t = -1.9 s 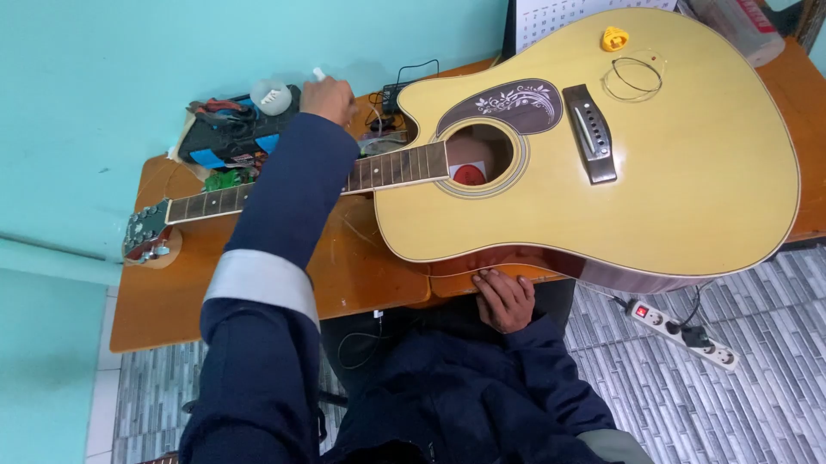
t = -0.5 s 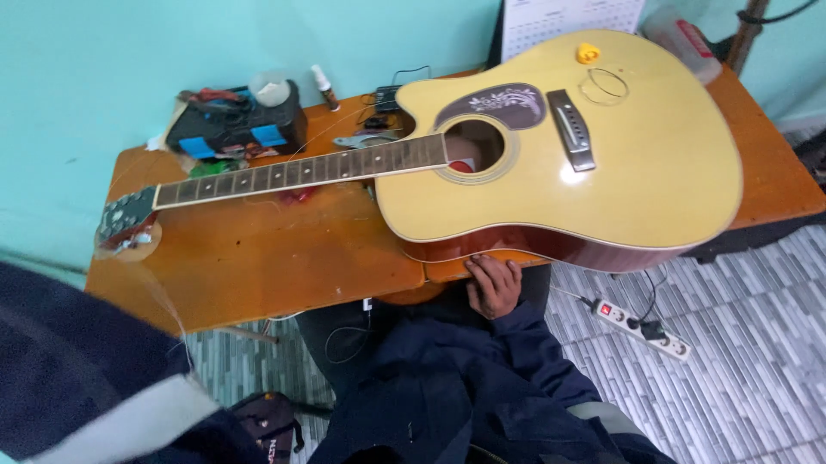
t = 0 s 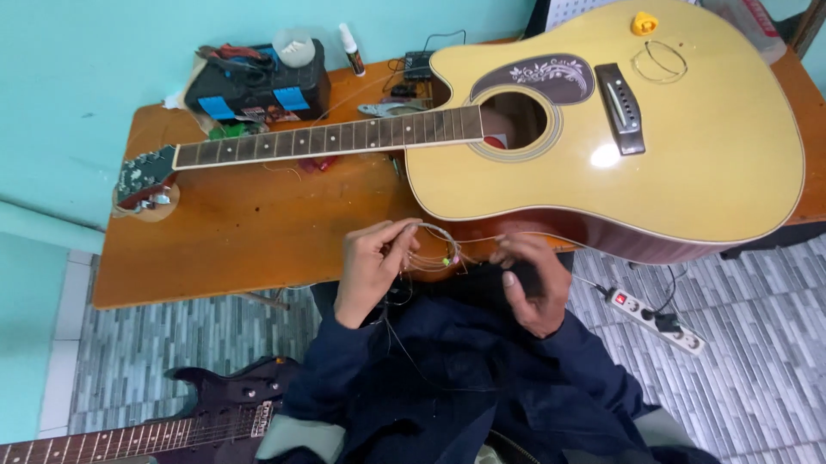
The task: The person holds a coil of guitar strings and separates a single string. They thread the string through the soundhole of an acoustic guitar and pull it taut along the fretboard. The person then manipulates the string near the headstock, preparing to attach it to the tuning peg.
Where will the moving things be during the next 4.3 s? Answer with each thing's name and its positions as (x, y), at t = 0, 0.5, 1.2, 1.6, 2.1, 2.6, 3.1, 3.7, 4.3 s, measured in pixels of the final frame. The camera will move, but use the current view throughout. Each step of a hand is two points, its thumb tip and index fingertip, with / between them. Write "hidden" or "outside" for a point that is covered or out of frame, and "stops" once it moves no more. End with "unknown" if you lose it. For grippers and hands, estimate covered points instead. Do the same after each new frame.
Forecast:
coil of guitar strings: (432, 247) (460, 218) (450, 249) (439, 232) (386, 175) (400, 183) (440, 205) (450, 201) (433, 199)
left hand: (410, 229)/(422, 222) (383, 223)/(395, 204) (440, 232)/(447, 250) (430, 206)/(439, 215) (353, 156)/(376, 165) (364, 164)/(383, 175) (413, 183)/(427, 195) (432, 200)/(446, 203) (403, 188)/(412, 221)
right hand: (506, 271)/(500, 243) (489, 212)/(470, 230) (462, 239)/(459, 241) (435, 246)/(449, 223) (446, 304)/(431, 303) (467, 302)/(424, 299) (459, 192)/(458, 202) (480, 186)/(471, 195) (493, 213)/(478, 166)

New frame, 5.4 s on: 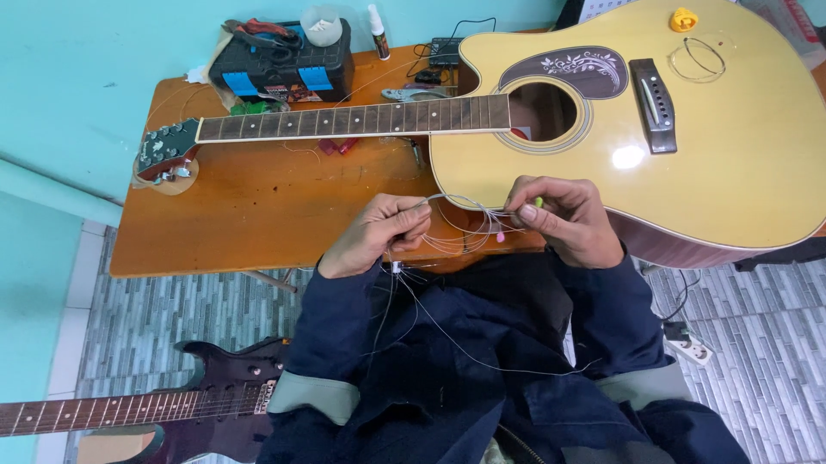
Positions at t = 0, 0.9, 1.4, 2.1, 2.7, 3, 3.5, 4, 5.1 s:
coil of guitar strings: (461, 223) (455, 228) (458, 224) (451, 225) (477, 218) (478, 231) (471, 230) stops
left hand: (427, 205)/(413, 235) (427, 216)/(410, 241) (438, 206)/(417, 240) (448, 224)/(447, 237) (467, 213)/(457, 228) (476, 217)/(470, 192) (463, 199)/(461, 199) (473, 202)/(466, 202) (462, 217)/(444, 221)
right hand: (517, 207)/(508, 204) (513, 204)/(504, 225) (476, 209)/(473, 227) (455, 222)/(451, 239) (504, 201)/(498, 213) (503, 203)/(496, 215) (490, 203)/(479, 217) (495, 199)/(484, 212) (484, 219)/(477, 228)

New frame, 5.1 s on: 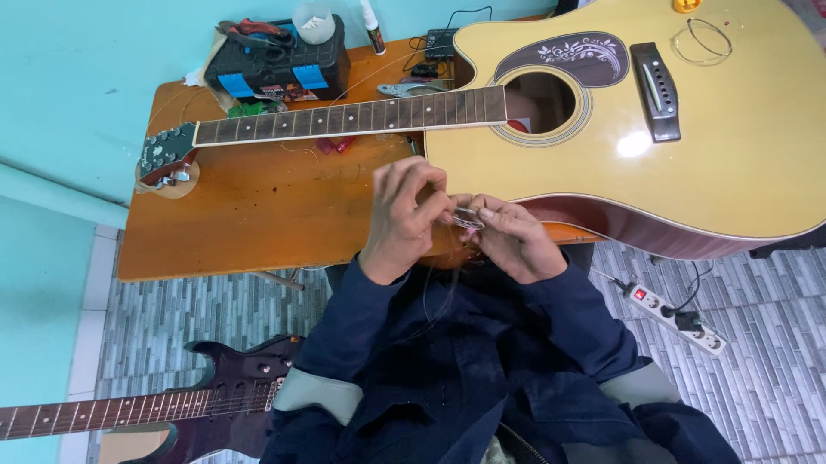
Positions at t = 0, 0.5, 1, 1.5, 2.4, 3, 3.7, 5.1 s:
coil of guitar strings: (463, 224) (451, 234) (461, 235) (453, 244) (443, 242) (425, 229) (418, 223) (429, 212)
left hand: (460, 211)/(442, 215) (414, 222)/(419, 241) (445, 228)/(461, 219) (403, 202)/(395, 211) (410, 188)/(429, 172) (391, 177)/(409, 161) (420, 197)/(442, 178) (446, 205)/(439, 152)
right hand: (482, 212)/(476, 221) (487, 204)/(482, 217) (485, 200)/(473, 211) (479, 204)/(475, 221) (464, 232)/(459, 232) (530, 194)/(531, 184) (573, 327)/(554, 259) (501, 221)/(510, 204)

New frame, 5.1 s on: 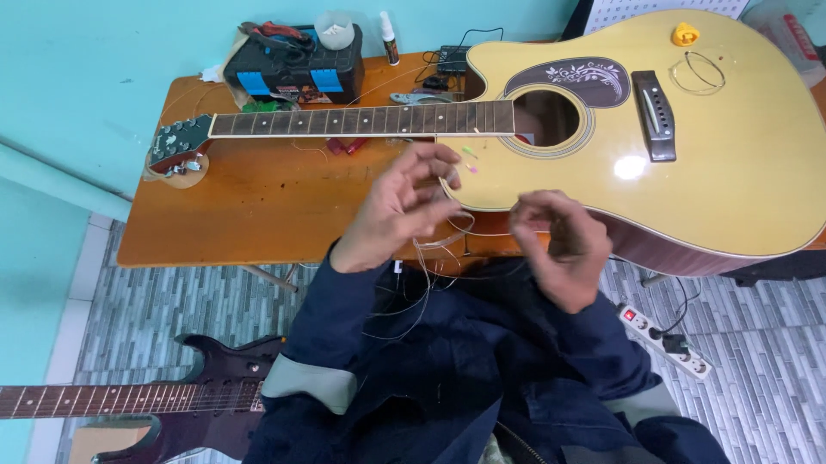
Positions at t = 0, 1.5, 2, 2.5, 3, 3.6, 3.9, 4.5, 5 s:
coil of guitar strings: (441, 213) (487, 197) (483, 211) (481, 200) (473, 187) (422, 140) (396, 143) (457, 160) (472, 149)
left hand: (459, 207)/(455, 157) (463, 207)/(476, 213) (472, 236)/(487, 199) (460, 205)/(458, 222) (438, 180)/(455, 199) (391, 147)/(413, 152) (361, 146)/(387, 154) (411, 155)/(435, 167) (428, 158)/(452, 158)
right hand: (511, 225)/(520, 209) (517, 194)/(489, 219) (527, 191)/(496, 216) (518, 186)/(495, 217) (480, 223)/(491, 188) (439, 256)/(439, 270) (446, 274)/(449, 294) (469, 246)/(465, 211) (483, 212)/(487, 215)

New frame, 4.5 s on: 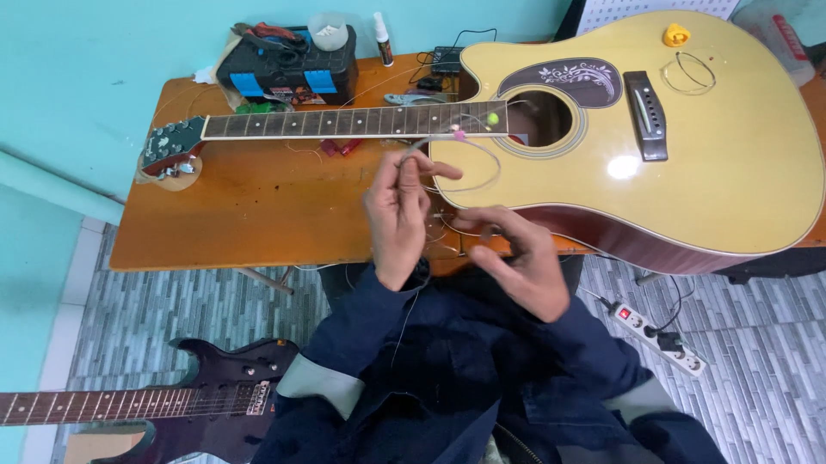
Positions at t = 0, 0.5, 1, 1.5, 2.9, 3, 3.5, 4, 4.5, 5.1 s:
coil of guitar strings: (452, 162) (467, 151) (458, 147) (449, 149) (466, 255) (466, 256) (389, 150) (390, 136) (455, 220) (463, 251)
left hand: (406, 158)/(431, 169) (423, 161)/(447, 161) (413, 160)/(439, 154) (408, 159)/(433, 156) (446, 233)/(455, 249) (445, 235)/(453, 251) (349, 152)/(369, 148) (350, 150)/(371, 141) (419, 192)/(442, 197) (449, 229)/(463, 237)
right hand: (465, 248)/(460, 213) (479, 214)/(482, 217) (468, 226)/(466, 228) (443, 248)/(433, 246) (509, 210)/(502, 205) (509, 210)/(504, 206) (546, 199)/(520, 202) (486, 270)/(478, 209) (502, 223)/(497, 215) (523, 240)/(494, 218)

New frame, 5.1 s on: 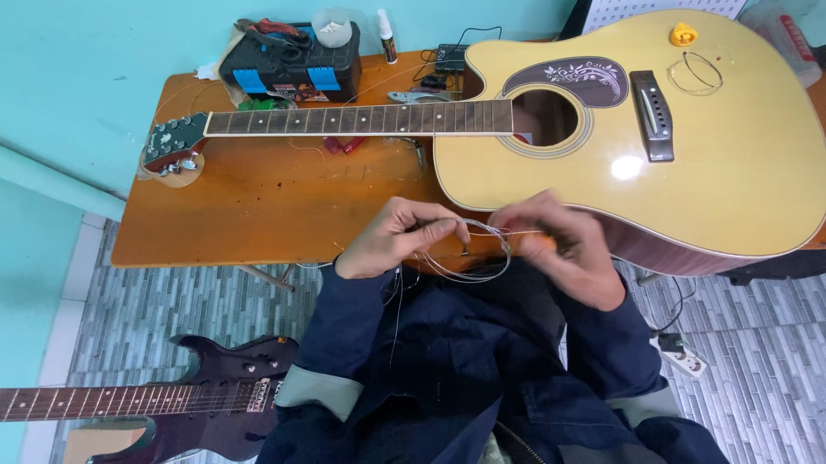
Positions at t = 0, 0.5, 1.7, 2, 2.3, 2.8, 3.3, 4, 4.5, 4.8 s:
coil of guitar strings: (467, 249) (459, 280) (492, 242) (490, 241) (490, 241) (493, 246) (495, 241) (494, 231) (493, 225) (488, 223)
left hand: (454, 226)/(468, 235) (446, 235)/(459, 262) (474, 220)/(494, 210) (475, 220)/(478, 226) (474, 219)/(477, 226) (478, 221)/(484, 227) (473, 215)/(479, 180) (458, 213)/(490, 216) (450, 206)/(495, 203) (444, 207)/(480, 211)
right hand: (529, 238)/(499, 215) (501, 257)/(484, 274) (484, 240)/(475, 240) (490, 236)/(482, 239) (496, 229)/(501, 204) (502, 226)/(511, 227) (505, 224)/(513, 226) (486, 234)/(495, 234) (489, 229)/(498, 226) (500, 227)/(507, 212)

